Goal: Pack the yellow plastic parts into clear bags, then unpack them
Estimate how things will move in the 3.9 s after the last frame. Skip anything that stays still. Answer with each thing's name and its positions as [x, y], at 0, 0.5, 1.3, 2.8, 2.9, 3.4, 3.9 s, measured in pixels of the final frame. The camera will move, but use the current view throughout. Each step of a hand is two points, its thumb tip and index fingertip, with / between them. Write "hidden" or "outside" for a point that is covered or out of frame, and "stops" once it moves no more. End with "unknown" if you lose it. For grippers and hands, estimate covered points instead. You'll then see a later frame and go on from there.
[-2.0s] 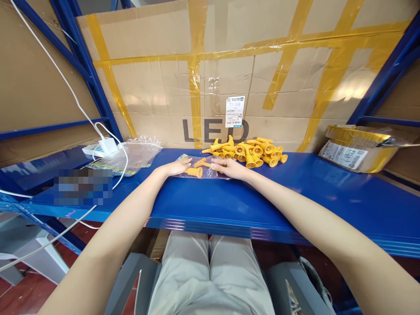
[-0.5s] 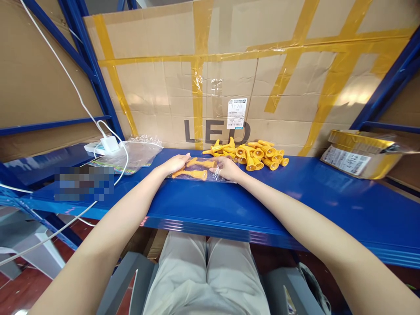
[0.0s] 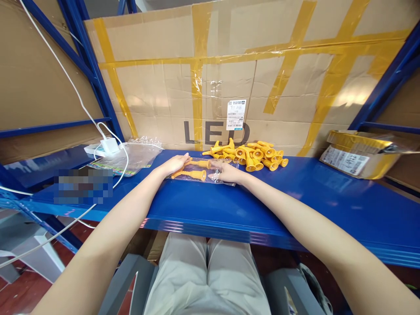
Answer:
clear plastic bag: [196, 171] [194, 171] [192, 170] [189, 165] [189, 165] [189, 165] [190, 169]
yellow plastic horn-shaped part: [192, 174] [189, 174] [184, 175] [179, 170] stops
yellow plastic horn-shaped part: [199, 164] [198, 163] [194, 163] [187, 161] stops
yellow plastic horn-shaped part: hidden hidden hidden [248, 156] [250, 152] [229, 153] [220, 171]
right hand: [208, 176]/[204, 162] [210, 173]/[203, 167] [203, 180]/[194, 178] [252, 161]/[240, 158] [250, 156]/[240, 152] [230, 156]/[220, 151] [222, 172]/[222, 171]

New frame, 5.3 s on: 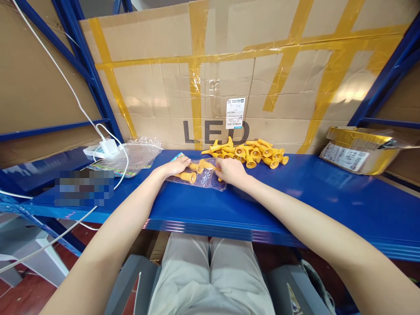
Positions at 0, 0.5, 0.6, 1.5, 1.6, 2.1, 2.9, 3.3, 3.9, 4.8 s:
clear plastic bag: [198, 173] [195, 170] [195, 169] [193, 168] [193, 168] [191, 164] [191, 164] [191, 164] [192, 166] [194, 166]
yellow plastic horn-shaped part: [209, 166] [199, 163] [199, 163] [200, 163] [199, 163] [194, 160] [194, 160] [194, 160] [194, 160] hidden
yellow plastic horn-shaped part: hidden hidden hidden hidden hidden [241, 150] [241, 144] [228, 151] [221, 168] [210, 163]
right hand: [217, 170]/[217, 168] [213, 171]/[210, 170] [213, 173]/[208, 170] [211, 171]/[207, 167] [216, 167]/[210, 166] [245, 158]/[240, 149] [240, 150]/[241, 145] [224, 155]/[228, 151] [224, 161]/[221, 161] [220, 167]/[215, 165]

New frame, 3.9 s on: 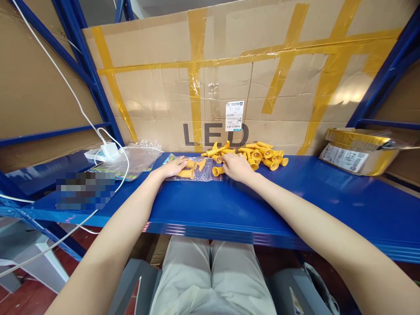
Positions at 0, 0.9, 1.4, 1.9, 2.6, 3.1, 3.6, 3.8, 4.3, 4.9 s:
yellow plastic horn-shaped part: [221, 171] [211, 166] [207, 167] [203, 167] [198, 167] [193, 164] [193, 164] [193, 164] [193, 164] hidden
yellow plastic horn-shaped part: hidden hidden hidden hidden hidden [249, 153] [248, 151] [249, 147] [235, 145] [225, 171]
left hand: [188, 161]/[188, 160] [190, 158]/[190, 156] [191, 157]/[192, 156] [191, 154]/[192, 156] [185, 161]/[187, 157] [178, 161]/[180, 157] stops
right hand: [224, 164]/[222, 163] [221, 169]/[215, 167] [218, 172]/[213, 170] [220, 172]/[219, 171] [213, 178]/[210, 180] [246, 157]/[244, 155] [247, 159]/[248, 152] [251, 149]/[255, 145] [232, 150]/[232, 141] [228, 169]/[219, 164]

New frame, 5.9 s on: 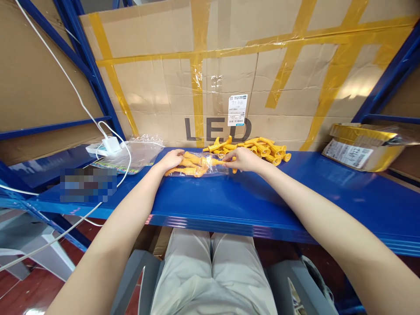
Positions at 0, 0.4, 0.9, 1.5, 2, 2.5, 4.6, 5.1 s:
clear plastic bag: [196, 164] [196, 164] [197, 165] [196, 167] [195, 169] [191, 164] [200, 181] [200, 178]
yellow plastic horn-shaped part: [216, 162] [209, 162] [206, 162] [203, 163] [202, 163] hidden hidden hidden
left hand: [182, 158]/[185, 151] [183, 158]/[186, 153] [192, 150]/[190, 153] [196, 154]/[191, 150] [195, 158]/[192, 151] [178, 160]/[179, 152] [195, 159]/[192, 158] [194, 160]/[192, 158]
right hand: [224, 165]/[222, 165] [217, 165]/[216, 165] [217, 163]/[220, 156] [218, 163]/[219, 162] [213, 171]/[216, 169] [214, 156]/[213, 162] [221, 158]/[220, 157] [222, 159]/[223, 158]

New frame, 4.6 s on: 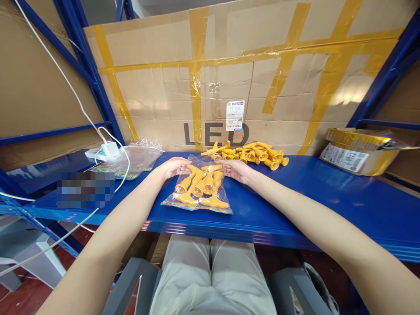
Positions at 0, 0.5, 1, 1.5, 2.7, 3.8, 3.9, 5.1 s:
clear plastic bag: [198, 186] [198, 183] [198, 182] [199, 184] [204, 182] [204, 182] [204, 182] [311, 133]
left hand: [194, 163]/[191, 162] [192, 165]/[191, 163] [194, 167]/[193, 157] [199, 168]/[198, 162] [186, 167]/[188, 165] [192, 165]/[192, 163] [192, 162]/[192, 160] [182, 157]/[184, 152]
right hand: [219, 162]/[218, 162] [221, 163]/[221, 162] [220, 165]/[221, 162] [220, 163]/[222, 161] [227, 166]/[224, 166] [211, 168]/[212, 167] [207, 165]/[213, 167] [330, 140]/[325, 132]

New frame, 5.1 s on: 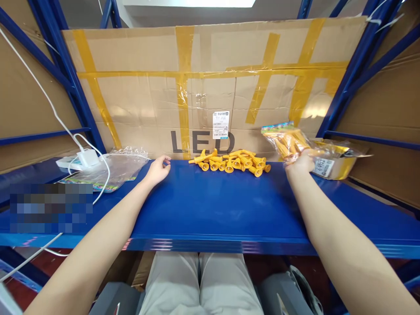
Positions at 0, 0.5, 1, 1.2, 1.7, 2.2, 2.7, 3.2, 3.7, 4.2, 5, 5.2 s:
clear plastic bag: [287, 143] [291, 167] stops
clear plastic bag: [115, 169] [115, 169] [115, 169] [115, 169] [115, 169] [115, 169] [111, 170] [112, 170] [117, 169] [144, 160] [174, 170] [174, 172]
left hand: [168, 166]/[171, 161] [170, 167]/[172, 161] [170, 168]/[172, 162] [170, 168]/[173, 162] [171, 169]/[173, 163] [170, 169]/[174, 167] [146, 173]/[139, 162] [141, 176]/[135, 170] [137, 175]/[137, 168] [157, 164]/[167, 152] [168, 177]/[182, 165] [167, 177]/[180, 166]
right hand: [303, 149]/[299, 142] [289, 163]/[291, 161] [278, 165]/[293, 162] [271, 166]/[296, 164] [272, 165]/[297, 165] [280, 158]/[286, 152] [251, 154]/[247, 152] [231, 168]/[225, 167] stops

